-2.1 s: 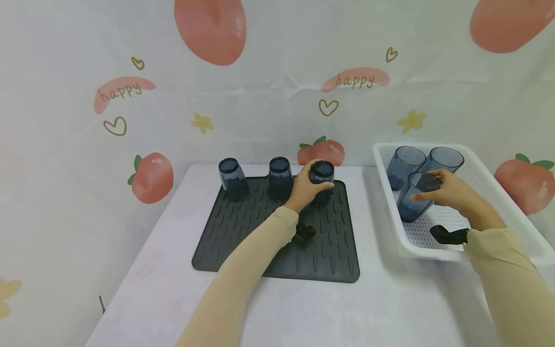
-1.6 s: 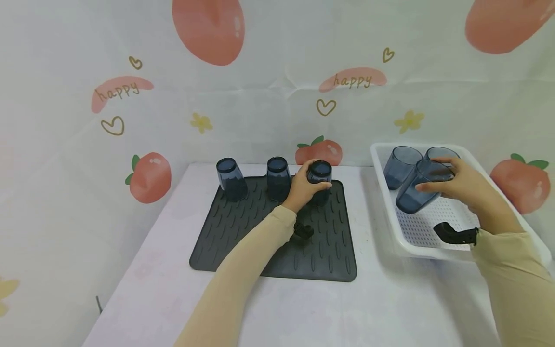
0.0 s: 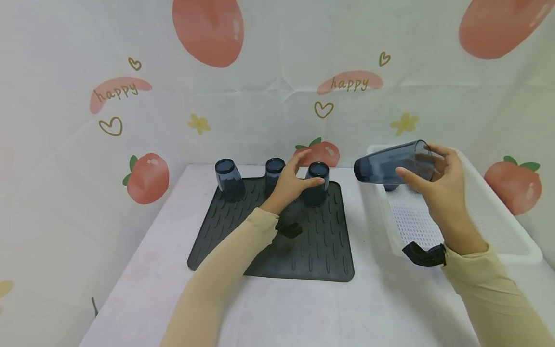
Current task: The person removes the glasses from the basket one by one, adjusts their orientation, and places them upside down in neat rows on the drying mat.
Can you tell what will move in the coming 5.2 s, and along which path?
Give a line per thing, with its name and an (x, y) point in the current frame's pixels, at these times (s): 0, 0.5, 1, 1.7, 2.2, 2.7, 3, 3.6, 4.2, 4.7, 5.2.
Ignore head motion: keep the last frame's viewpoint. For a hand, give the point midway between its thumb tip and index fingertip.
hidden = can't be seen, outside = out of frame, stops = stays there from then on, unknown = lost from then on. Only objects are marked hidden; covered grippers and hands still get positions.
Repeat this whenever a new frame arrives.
blue translucent drinking glass: (396, 164) (377, 172) (358, 186) (342, 200) (335, 205) (329, 207) (326, 208) (300, 203) (255, 197) (228, 202) (226, 214)
left hand: (315, 165) (318, 177) (319, 187) (323, 200) (319, 205) (309, 204) (303, 200) (284, 187) (246, 183) (220, 189) (219, 201)
right hand: (413, 158) (395, 168) (376, 180) (358, 197) (353, 200) (347, 209) (341, 214) (336, 234) (335, 243) (337, 245) (339, 246)

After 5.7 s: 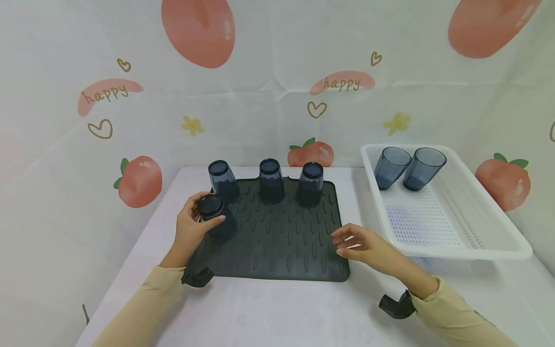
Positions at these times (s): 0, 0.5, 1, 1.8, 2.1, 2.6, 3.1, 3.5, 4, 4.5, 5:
right hand: (334, 246) (333, 245) (333, 244) (344, 229) (356, 210) (382, 166) (408, 126) (431, 121) (433, 143) (435, 154) (431, 153)

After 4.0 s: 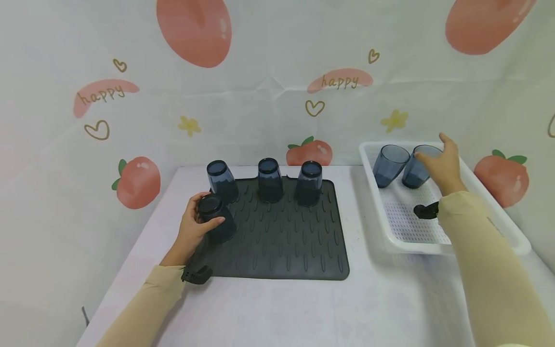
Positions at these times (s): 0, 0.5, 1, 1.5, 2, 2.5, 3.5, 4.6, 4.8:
blue translucent drinking glass: (421, 167) (421, 166) (420, 165) (419, 166) (420, 165) (419, 169) (424, 191) (428, 170) (425, 165)
right hand: (431, 140) (433, 152) (430, 151) (429, 152) (427, 153) (425, 157) (425, 183) (435, 162) (434, 159)

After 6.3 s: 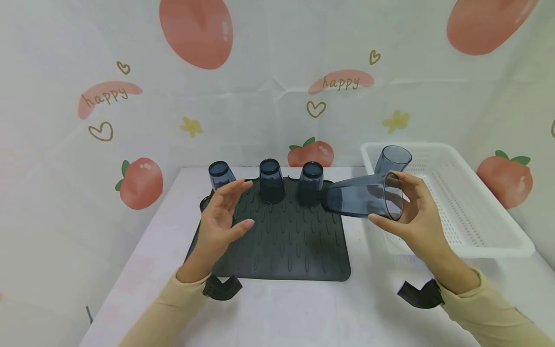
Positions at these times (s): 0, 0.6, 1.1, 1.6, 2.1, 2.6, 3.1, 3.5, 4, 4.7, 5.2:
blue translucent drinking glass: (362, 197) (336, 219) (326, 227) (323, 231) (322, 231) (307, 231) (281, 221) (269, 211) (261, 207) (266, 219) (270, 223)
left hand: (244, 201) (293, 218) (308, 230) (305, 234) (297, 233) (291, 222) (278, 211) (268, 200) (258, 194) (267, 206) (271, 210)
right hand: (381, 199) (356, 220) (347, 227) (345, 230) (341, 232) (326, 237) (327, 254) (332, 264) stops

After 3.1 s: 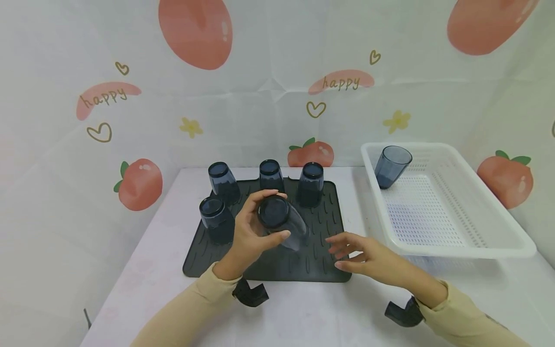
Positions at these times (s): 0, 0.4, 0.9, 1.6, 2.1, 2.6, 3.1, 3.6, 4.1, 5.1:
blue translucent drinking glass: (283, 222) (270, 212) (261, 208) (266, 220) (271, 224) stops
left hand: (280, 212) (269, 201) (259, 195) (267, 206) (272, 211) stops
right hand: (328, 255) (333, 265) (333, 266) (333, 267) (334, 268) (333, 269) (332, 269) (330, 267) (330, 253) (401, 129)

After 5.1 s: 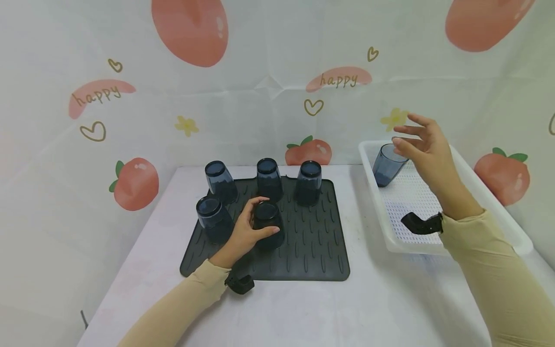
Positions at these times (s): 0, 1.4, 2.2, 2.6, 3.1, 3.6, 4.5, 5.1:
blue translucent drinking glass: (389, 165) (389, 165) (388, 164) (389, 165) (390, 166) (392, 170) (399, 187) (402, 194)
right hand: (399, 127) (398, 140) (393, 147) (392, 149) (393, 151) (394, 156) (399, 178) (402, 183)

